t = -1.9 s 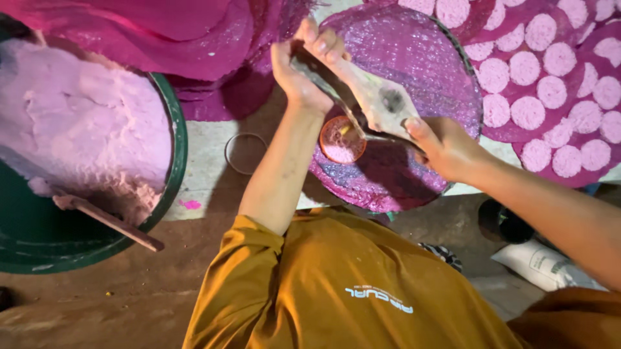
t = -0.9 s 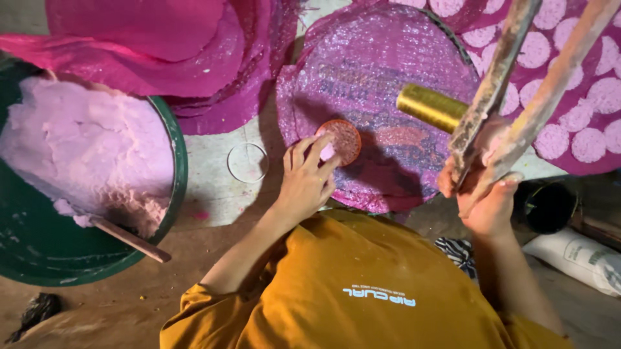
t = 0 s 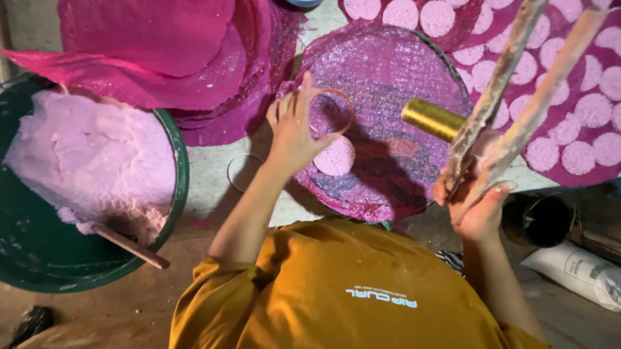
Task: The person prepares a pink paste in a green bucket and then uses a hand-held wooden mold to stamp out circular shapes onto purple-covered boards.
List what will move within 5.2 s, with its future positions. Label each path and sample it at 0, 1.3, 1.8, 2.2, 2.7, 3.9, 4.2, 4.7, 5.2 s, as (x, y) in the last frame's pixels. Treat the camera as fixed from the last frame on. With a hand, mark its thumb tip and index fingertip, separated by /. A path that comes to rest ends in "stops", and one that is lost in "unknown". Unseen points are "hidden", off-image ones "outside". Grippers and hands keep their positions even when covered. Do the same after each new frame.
wooden hand press with brass cylinder: (488, 136) (343, 88) (332, 86) (423, 68) (476, 117) (350, 340) outside outside outside
wooden spatula: (126, 244) (126, 244) (126, 244) (126, 244) (126, 244) (126, 244) (126, 244) (126, 244) (65, 203)
left hand: (338, 139)/(303, 77) (253, 48)/(276, 60) (241, 35)/(265, 53) (305, 119)/(310, 95) (305, 152)/(312, 132) (336, 301)/(348, 284) (224, 348)/(231, 327) outside outside
right hand: (517, 193)/(461, 168) (376, 85)/(403, 111) (365, 90)/(374, 104) (468, 90)/(450, 129) (503, 164)/(455, 170) outside/(387, 315) outside outside (86, 196)/(94, 193)

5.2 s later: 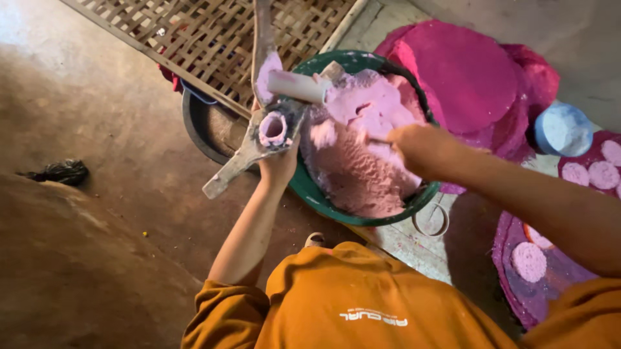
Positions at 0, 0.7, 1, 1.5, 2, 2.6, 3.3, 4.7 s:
wooden hand press with brass cylinder: (272, 121) (271, 120) (262, 100) (345, 141) (340, 144) (350, 145) (344, 143) (446, 178)
wooden spatula: (380, 142) (327, 145) (357, 158) (463, 138) (541, 160) (479, 166) (471, 177) hidden
left hand: (297, 127)/(275, 104) (295, 127)/(269, 103) (283, 112)/(264, 83) (370, 158)/(356, 115) (341, 123)/(344, 134) (366, 174)/(362, 128) (360, 152)/(357, 104) (416, 223)/(426, 210)
right hand: (406, 151)/(401, 151) (330, 161)/(332, 141) (364, 170)/(352, 159) (404, 148)/(404, 149) (480, 173)/(459, 168) (413, 177)/(410, 169) (415, 181)/(413, 174) (471, 192)/(458, 142)

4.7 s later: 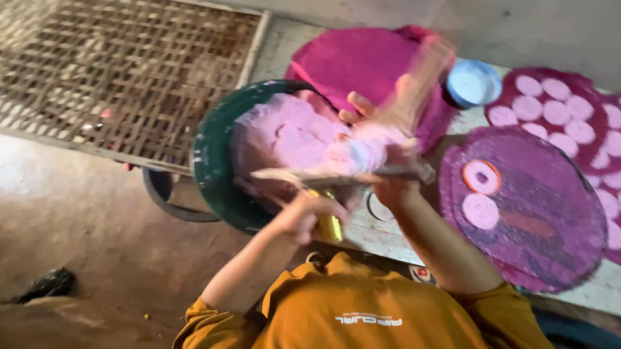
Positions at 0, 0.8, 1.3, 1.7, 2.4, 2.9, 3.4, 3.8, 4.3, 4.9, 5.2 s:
wooden hand press with brass cylinder: (349, 167) (554, 217) (580, 165) (516, 136) (519, 157) (600, 181) outside outside outside outside (538, 168)
orange ring mold: (481, 177) (481, 177) (481, 177) (481, 177) (508, 149) outside outside outside (575, 164) (510, 152) (524, 140)
round purple-covered board: (522, 209) (522, 209) (522, 209) (522, 209) (522, 209) (522, 209) (510, 196) (520, 197) (536, 179) stops
left hand: (345, 215)/(353, 199) (543, 249)/(560, 233) (523, 83)/(561, 76) (461, 83)/(474, 88) (464, 137)/(466, 131) (483, 173)/(489, 163) (448, 144)/(449, 120) (449, 190)/(437, 160) (483, 217)/(509, 168) (481, 169)/(495, 134) (496, 90)/(542, 92)
right hand: (362, 173)/(341, 133) (614, 248)/(607, 185) (617, 184)/(569, 209) (553, 160)/(542, 193) (566, 182)/(535, 206) outside/(562, 201) outside/(591, 245) outside/(603, 253) outside/(603, 254) outside/(581, 229) (576, 190)/(525, 210)

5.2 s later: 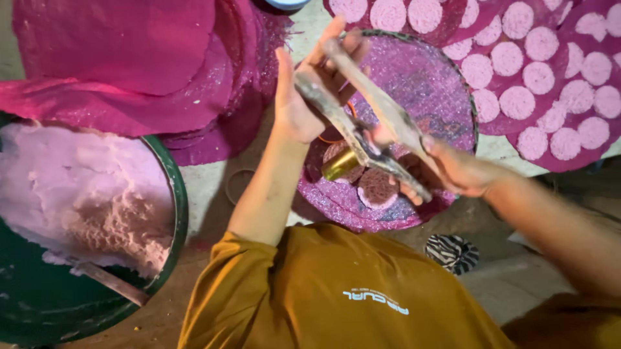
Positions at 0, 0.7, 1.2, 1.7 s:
wooden hand press with brass cylinder: (378, 134) (346, 99) (346, 83) (367, 83)
left hand: (273, 53)/(342, 28) (261, 56)/(273, 57) (255, 18)/(271, 28) (282, 20)/(296, 27)
right hand: (430, 139)/(394, 161) (383, 102)/(405, 138) (379, 97)/(392, 118) (404, 95)/(406, 112)

